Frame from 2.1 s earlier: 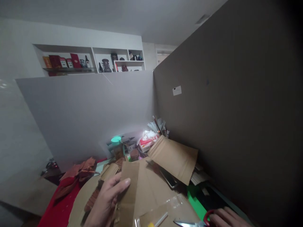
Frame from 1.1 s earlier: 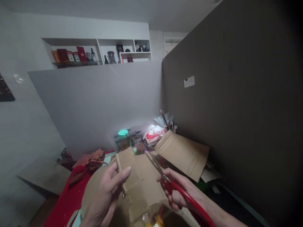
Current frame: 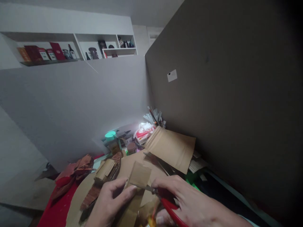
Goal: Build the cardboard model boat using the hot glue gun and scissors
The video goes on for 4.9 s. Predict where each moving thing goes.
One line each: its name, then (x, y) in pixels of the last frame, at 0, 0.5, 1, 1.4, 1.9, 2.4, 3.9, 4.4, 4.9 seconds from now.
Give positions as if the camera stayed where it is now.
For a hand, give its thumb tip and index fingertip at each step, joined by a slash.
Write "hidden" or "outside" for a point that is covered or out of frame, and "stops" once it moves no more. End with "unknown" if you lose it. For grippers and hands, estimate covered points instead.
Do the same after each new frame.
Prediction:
red-handled scissors: (160, 196) (162, 198) (161, 199) (160, 198) (159, 197) (161, 198) hidden (162, 194) (168, 185)
long cardboard strip: (133, 194) (135, 195) (138, 195) (140, 195) (142, 195) (145, 197) (149, 196) (148, 199) (139, 189)
left hand: (139, 184)/(143, 178) (139, 186)/(145, 180) (143, 185)/(149, 182) (144, 186)/(150, 188) (146, 187)/(147, 199) (149, 191)/(152, 195) (154, 185)/(149, 198) (156, 187)/(152, 202) (146, 176)/(142, 187)
right hand: (154, 226)/(154, 200) (156, 215)/(165, 211) (153, 217)/(165, 214) (152, 208)/(166, 212) (153, 207)/(163, 214) (151, 212)/(164, 214) unknown

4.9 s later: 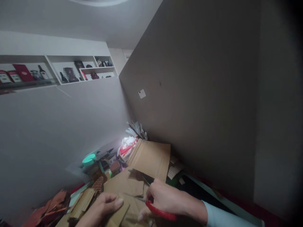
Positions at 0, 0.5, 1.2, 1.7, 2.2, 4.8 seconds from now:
red-handled scissors: (149, 201) (164, 151) (151, 164) (146, 181) (118, 195) (128, 208)
long cardboard strip: (118, 214) (145, 156) (147, 157) stops
small square cardboard piece: (137, 189) (137, 189) (140, 192) (97, 190) (56, 206) hidden
left hand: (126, 197)/(123, 212) (133, 154)/(133, 154) (142, 187)/(139, 185) (105, 187)/(104, 188) (79, 194)/(82, 193) unknown
right hand: (141, 218)/(155, 214) (155, 148)/(157, 152) (151, 168)/(146, 162) (137, 189)/(141, 183) (111, 213)/(118, 202) (112, 226)/(128, 224)

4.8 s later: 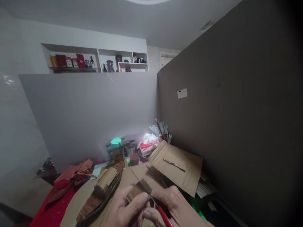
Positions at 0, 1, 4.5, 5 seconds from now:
red-handled scissors: (156, 205) (161, 201) (164, 208) (160, 208)
right hand: (140, 215)/(154, 221) (148, 207)/(167, 216) outside/(170, 225) (159, 219)/(168, 224)

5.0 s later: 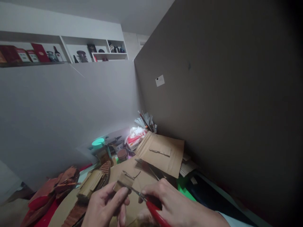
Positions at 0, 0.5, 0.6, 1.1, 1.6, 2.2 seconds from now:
small square cardboard piece: hidden hidden (133, 184) (137, 188) (138, 187) (140, 189)
right hand: (144, 211)/(153, 213) (141, 208)/(152, 213) (139, 210)/(150, 214) (137, 208)/(154, 214) (138, 210)/(153, 214) (141, 205)/(153, 213)

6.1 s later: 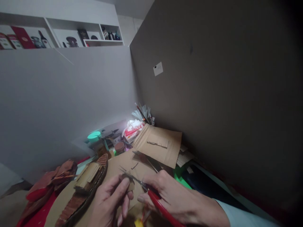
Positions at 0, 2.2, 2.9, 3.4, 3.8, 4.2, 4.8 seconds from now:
red-handled scissors: (147, 189) (146, 190) (149, 194) (149, 192) (149, 196) (150, 191) (150, 196)
small square cardboard piece: (128, 181) hidden (124, 188) (126, 186) (126, 189) (127, 186) (126, 190)
right hand: (141, 196)/(145, 199) (139, 205)/(147, 200) (141, 207)/(152, 207) (139, 220)/(158, 204) (141, 214)/(157, 211) (141, 216)/(158, 203) (142, 205)/(150, 208)

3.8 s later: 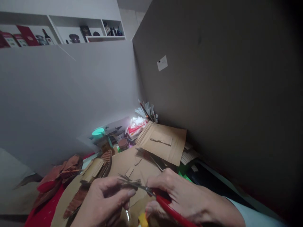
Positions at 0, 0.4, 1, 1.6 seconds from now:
left hand: (139, 187)/(135, 193) (140, 183)/(135, 197) (137, 184)/(134, 197) (134, 176)/(131, 188)
right hand: (145, 210)/(160, 208) (145, 212)/(161, 200) (146, 201)/(153, 204) (147, 204)/(155, 203)

